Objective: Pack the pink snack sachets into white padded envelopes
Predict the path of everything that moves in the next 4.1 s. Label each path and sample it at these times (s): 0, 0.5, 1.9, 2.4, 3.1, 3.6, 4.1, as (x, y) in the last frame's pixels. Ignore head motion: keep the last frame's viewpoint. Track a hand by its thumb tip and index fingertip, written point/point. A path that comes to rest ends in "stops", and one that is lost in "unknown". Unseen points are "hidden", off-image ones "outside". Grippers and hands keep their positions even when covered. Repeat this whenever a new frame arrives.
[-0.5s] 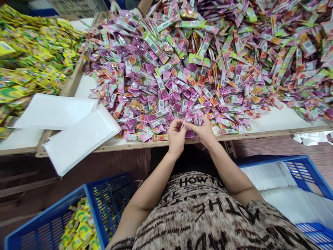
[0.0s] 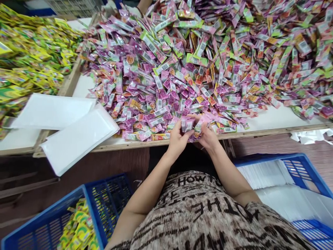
bunch of pink snack sachets: (191, 127) (186, 131) (174, 155) (154, 151) (134, 155) (129, 159) (133, 159)
left hand: (195, 131)/(190, 122) (191, 129)/(189, 125) (185, 164)/(181, 153) (166, 151)/(164, 148) (144, 152)/(141, 149) (141, 154)/(137, 151) (144, 155)/(139, 153)
right hand: (202, 122)/(191, 119) (196, 118)/(189, 117) (177, 148)/(173, 145) (212, 118)/(209, 115) (185, 128)/(184, 128) (166, 126)/(163, 128) (188, 152)/(181, 149)

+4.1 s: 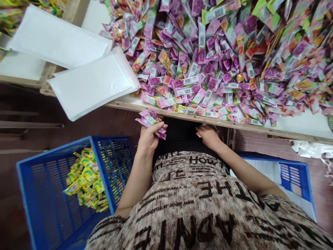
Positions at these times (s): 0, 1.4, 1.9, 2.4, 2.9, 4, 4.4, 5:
bunch of pink snack sachets: (152, 124) (177, 110) (193, 110) (209, 106) (205, 105) (181, 98) stops
left hand: (164, 123)/(158, 119) (191, 118)/(181, 101) (207, 116)/(201, 112) (218, 113)/(214, 101) (216, 111)/(211, 106) (186, 101)/(185, 100) stops
right hand: (203, 133)/(195, 128) (178, 103)/(178, 104) (238, 77)/(240, 77) (221, 95)/(216, 97) (230, 79)/(221, 81) unknown

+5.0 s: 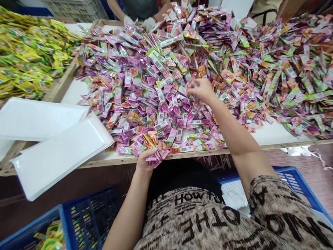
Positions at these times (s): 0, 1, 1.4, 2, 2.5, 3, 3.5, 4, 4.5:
bunch of pink snack sachets: (152, 147) (151, 146) (153, 146) (167, 152) (161, 166) (157, 161) (134, 145) (132, 146) (134, 143)
left hand: (155, 149)/(157, 145) (156, 151)/(157, 145) (160, 151)/(162, 148) (178, 157)/(174, 151) (177, 175)/(170, 153) (169, 167)/(168, 157) (138, 148)/(138, 142) stops
right hand: (187, 89)/(191, 89) (220, 110)/(220, 101) (210, 113)/(215, 111) unknown

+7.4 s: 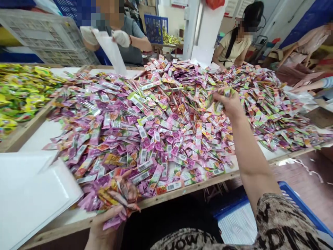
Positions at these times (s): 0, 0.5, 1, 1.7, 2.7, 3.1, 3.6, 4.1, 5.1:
bunch of pink snack sachets: (113, 197) (152, 208) (145, 229) (157, 214) (147, 219) (145, 226) (146, 207) (149, 216) (198, 180)
white padded envelope: (31, 207) (31, 207) (31, 207) (31, 207) (31, 207) (31, 207) (31, 207) (31, 207) (66, 219)
left hand: (122, 206)/(120, 198) (171, 221)/(167, 194) (161, 245)/(164, 204) (172, 226)/(168, 192) (163, 223)/(158, 201) (162, 229)/(157, 203) (159, 210)/(152, 188) (149, 239)/(161, 197) (88, 205)/(89, 202)
right hand: (212, 95)/(214, 94) (169, 203)/(172, 173) (155, 236)/(162, 193) (161, 205)/(157, 171) (168, 208)/(168, 197) (164, 225)/(168, 208) unknown

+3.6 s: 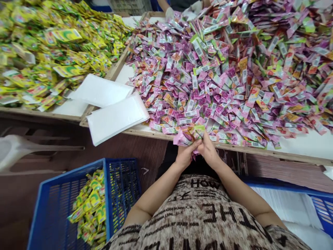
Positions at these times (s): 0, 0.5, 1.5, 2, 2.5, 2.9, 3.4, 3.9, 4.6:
bunch of pink snack sachets: (189, 136) (194, 139) (244, 131) (209, 131) (204, 135) (201, 132) (198, 128) hidden hidden
white padded envelope: (118, 117) (118, 117) (143, 123) (175, 128) (177, 123) (177, 117) (176, 116) (177, 116) (181, 100)
left hand: (200, 140)/(194, 128) (197, 147)/(203, 134) (155, 119)/(155, 119) (199, 125)/(197, 127) (197, 134)/(198, 131) (201, 130)/(198, 132) (197, 133)/(190, 130) (203, 133)/(200, 133) (201, 139)/(207, 130)

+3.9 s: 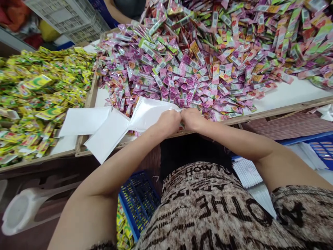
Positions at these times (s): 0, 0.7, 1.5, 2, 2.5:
bunch of pink snack sachets: hidden hidden (191, 150) (193, 156) (191, 160)
white padded envelope: (155, 116) (135, 105) (175, 123) (180, 125) (182, 136)
left hand: (180, 122)/(179, 123) (169, 127)/(177, 118) (186, 138)/(189, 132) (194, 147)/(189, 131) (181, 139)/(192, 137)

